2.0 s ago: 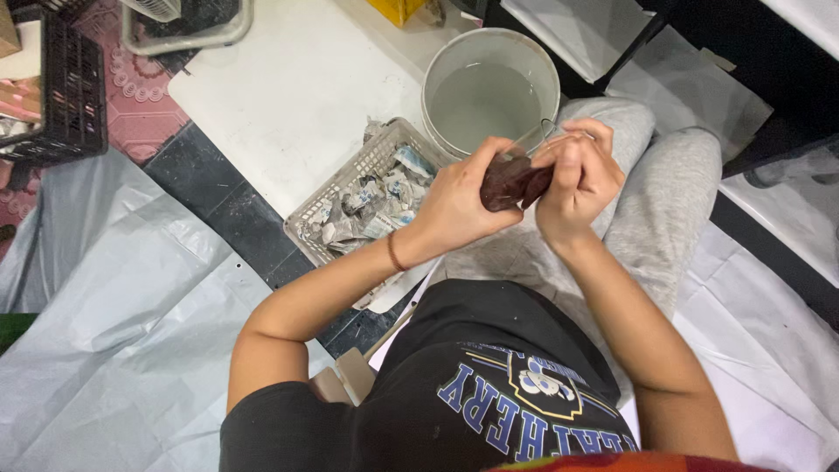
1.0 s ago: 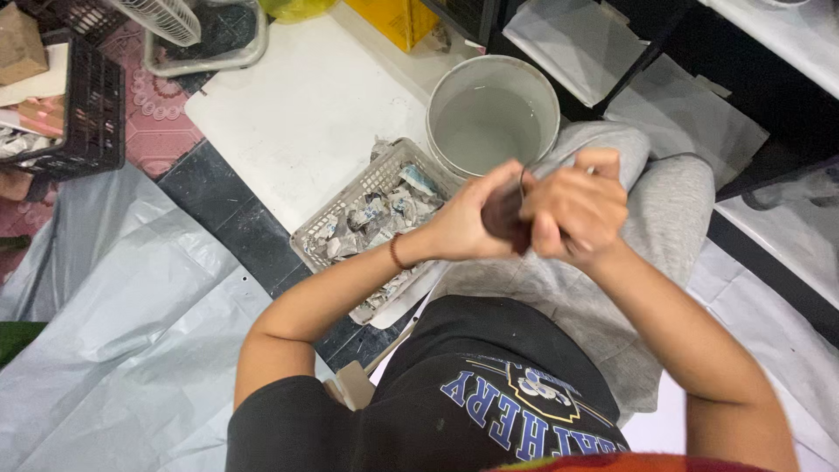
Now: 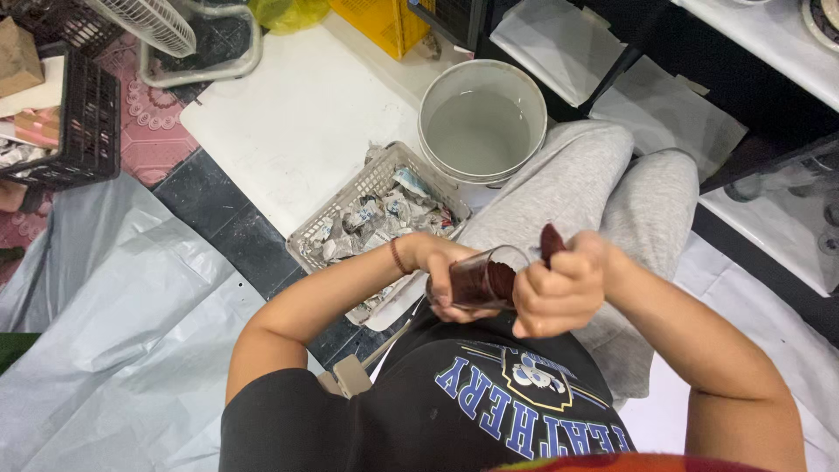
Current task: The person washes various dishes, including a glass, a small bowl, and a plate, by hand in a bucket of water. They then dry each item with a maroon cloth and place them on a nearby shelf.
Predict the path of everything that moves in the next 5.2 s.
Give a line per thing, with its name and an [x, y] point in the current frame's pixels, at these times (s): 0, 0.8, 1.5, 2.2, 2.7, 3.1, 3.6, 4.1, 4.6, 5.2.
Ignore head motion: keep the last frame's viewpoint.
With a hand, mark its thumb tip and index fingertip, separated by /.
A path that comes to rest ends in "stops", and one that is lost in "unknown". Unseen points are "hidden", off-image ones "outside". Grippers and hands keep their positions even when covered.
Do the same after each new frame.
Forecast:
clear drinking glass: [480, 279] [496, 240] [526, 208] [750, 213] outside outside outside outside hidden hidden
maroon cloth: [505, 278] [635, 179] [579, 211] [763, 262] outside outside outside outside outside outside
left hand: [439, 307]/[476, 317] [488, 280]/[509, 258] [548, 260]/[563, 199] [776, 228]/[764, 221] outside outside outside outside outside outside
right hand: [511, 327]/[531, 295] [710, 151]/[684, 171] [604, 240]/[604, 204] [775, 266]/[794, 268] outside outside outside outside outside outside

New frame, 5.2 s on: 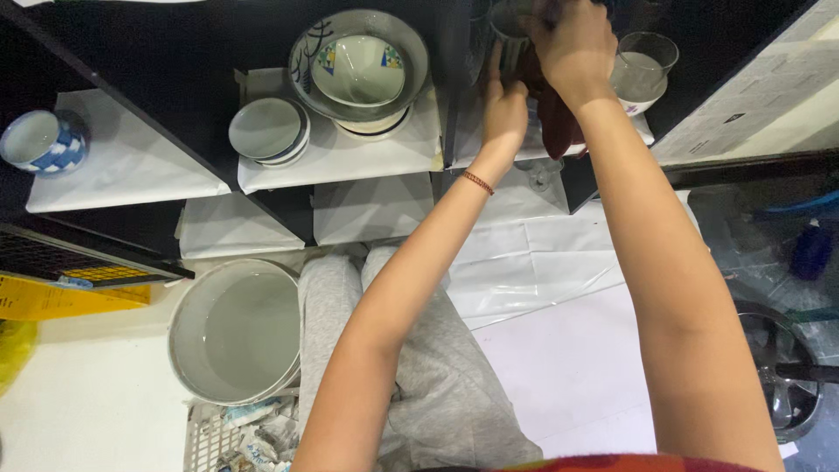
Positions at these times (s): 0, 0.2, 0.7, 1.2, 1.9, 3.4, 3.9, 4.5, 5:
maroon cloth: [556, 111] [549, 109] [539, 81] [526, 231] [123, 281] hidden hidden hidden hidden
left hand: [519, 87]/[495, 42] [516, 85]/[494, 39] [521, 93]/[511, 61] [516, 212]/[528, 180] [125, 266]/[85, 236] outside outside outside/[301, 470] outside
right hand: [525, 19]/[549, 15] [522, 26]/[547, 10] [549, 14]/[564, 16] [565, 201]/[542, 184] [152, 340]/[118, 307] outside outside stops

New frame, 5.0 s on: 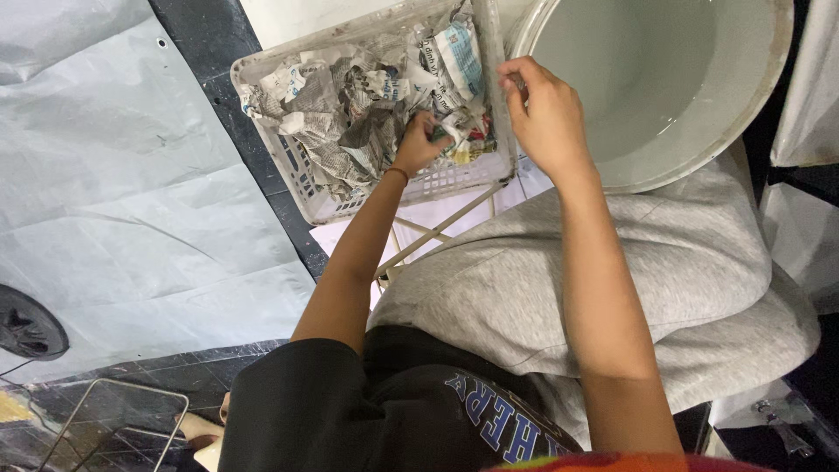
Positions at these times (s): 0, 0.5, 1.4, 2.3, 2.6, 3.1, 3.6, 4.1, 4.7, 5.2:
small blue and white bowl: hidden hidden [429, 128] [429, 128] [396, 123] [391, 136] [408, 133] [538, 102] [670, 50] [659, 56]
newspaper sheet with yellow, green and red print: [461, 136] [458, 138] [442, 132] [426, 149] [406, 146] [349, 111] [364, 95] [384, 81] stops
left hand: [447, 143]/[438, 121] [442, 138]/[430, 135] [429, 118]/[433, 111] [397, 117]/[411, 127] [371, 103]/[380, 110] [351, 145]/[350, 111] [373, 148]/[371, 94] [496, 103]/[497, 68] [628, 39]/[601, 16] [617, 24]/[608, 38]
right hand: [509, 82]/[505, 71] [507, 82]/[506, 71] [474, 118]/[462, 99] [451, 135]/[457, 134] [447, 121]/[454, 122] [443, 121]/[449, 125] [452, 115]/[459, 118] [565, 77]/[564, 73] [659, 45]/[669, 37] [634, 50]/[644, 58]

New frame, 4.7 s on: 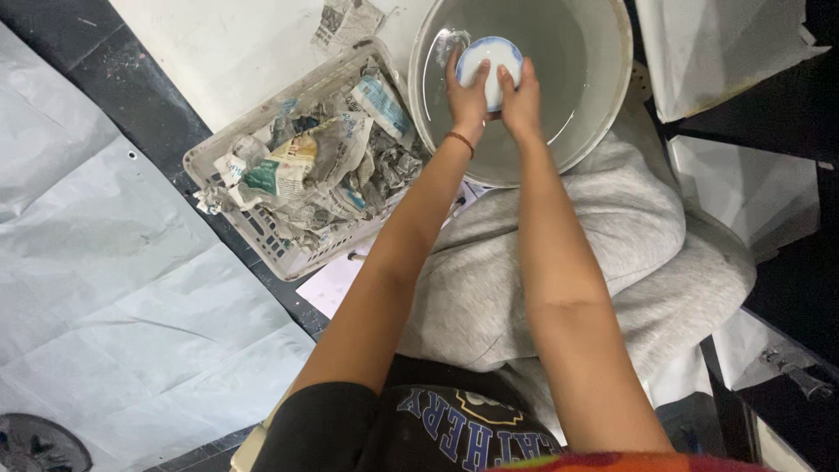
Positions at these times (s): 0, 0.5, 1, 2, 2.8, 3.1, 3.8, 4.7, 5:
small blue and white bowl: [490, 72] [492, 77] [487, 92] [486, 72] [484, 81] [485, 75] [482, 64] [492, 74] [523, 78]
left hand: [484, 64]/[459, 51] [470, 55]/[477, 65] [472, 62]/[463, 79] [468, 57]/[478, 55] [473, 59]/[468, 79] [453, 58]/[454, 82] [457, 56]/[469, 66] [475, 73]/[467, 55] [496, 74]/[499, 53]
right hand: [502, 64]/[512, 55] [492, 72]/[507, 75] [504, 69]/[495, 78] [474, 67]/[487, 51] [488, 70]/[496, 66] [497, 69]/[491, 67] [471, 96]/[466, 73] [491, 96]/[504, 83] [489, 107]/[492, 102]

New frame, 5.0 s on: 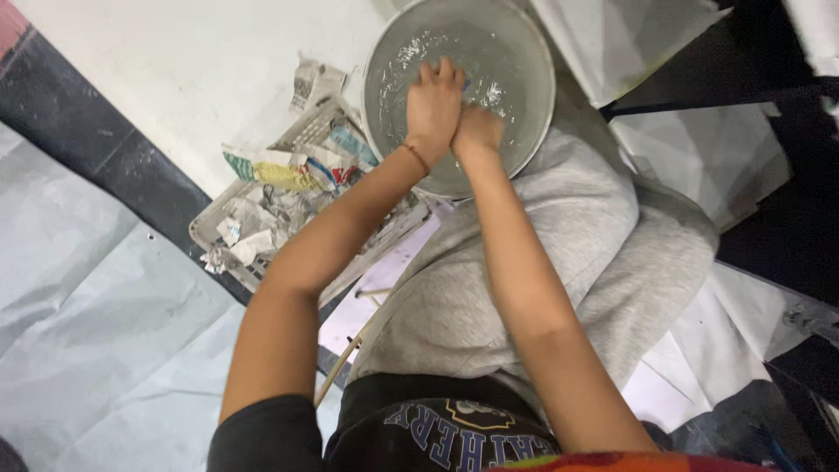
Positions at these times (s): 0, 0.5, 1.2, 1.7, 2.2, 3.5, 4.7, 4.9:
maroon cloth: hidden outside [702, 53] [476, 256] [465, 227] hidden [403, 234] [401, 191]
small blue and white bowl: [461, 89] [429, 101] [468, 102] hidden hidden [443, 201] [477, 228] [473, 236]
left hand: [452, 92]/[450, 74] [421, 83]/[416, 70] [423, 90]/[436, 82] [469, 154]/[478, 121] [440, 257]/[472, 236] [416, 197]/[446, 184] [380, 206]/[388, 204] [427, 263]/[439, 246]
right hand: [457, 122]/[460, 118] [544, 119]/[538, 97] outside [449, 332]/[439, 272] [531, 188]/[533, 162] [473, 255]/[496, 221] [494, 229]/[489, 210] [478, 238]/[476, 211]

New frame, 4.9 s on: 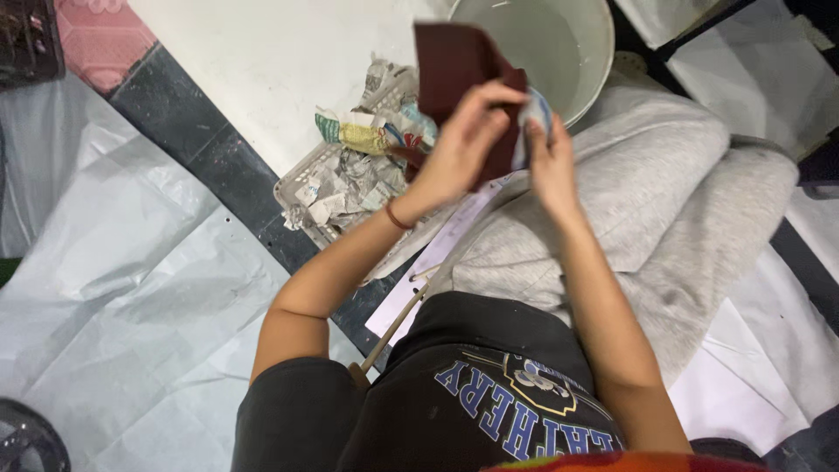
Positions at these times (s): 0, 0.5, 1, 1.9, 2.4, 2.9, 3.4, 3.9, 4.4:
maroon cloth: [465, 92] [541, 148] [594, 146] [615, 118] [609, 141] [743, 144] [594, 146] [666, 151] [624, 200]
small blue and white bowl: [531, 125] [551, 137] [601, 127] [593, 116] [586, 129] [580, 128] [568, 117] [575, 141] [600, 160]
left hand: [494, 126]/[505, 108] [534, 121]/[527, 84] [572, 122]/[587, 85] [552, 95]/[602, 89] [532, 96]/[596, 55] [521, 87]/[585, 53] [504, 98]/[567, 55] [555, 100]/[580, 94] [574, 127]/[636, 76]
right hand: [536, 120]/[533, 105] [551, 147]/[573, 120] [595, 116]/[645, 87] [650, 120]/[664, 91] [662, 131]/[699, 109] [775, 162]/[812, 151] [555, 158]/[576, 121] [657, 150]/[705, 110] [556, 224]/[583, 222]

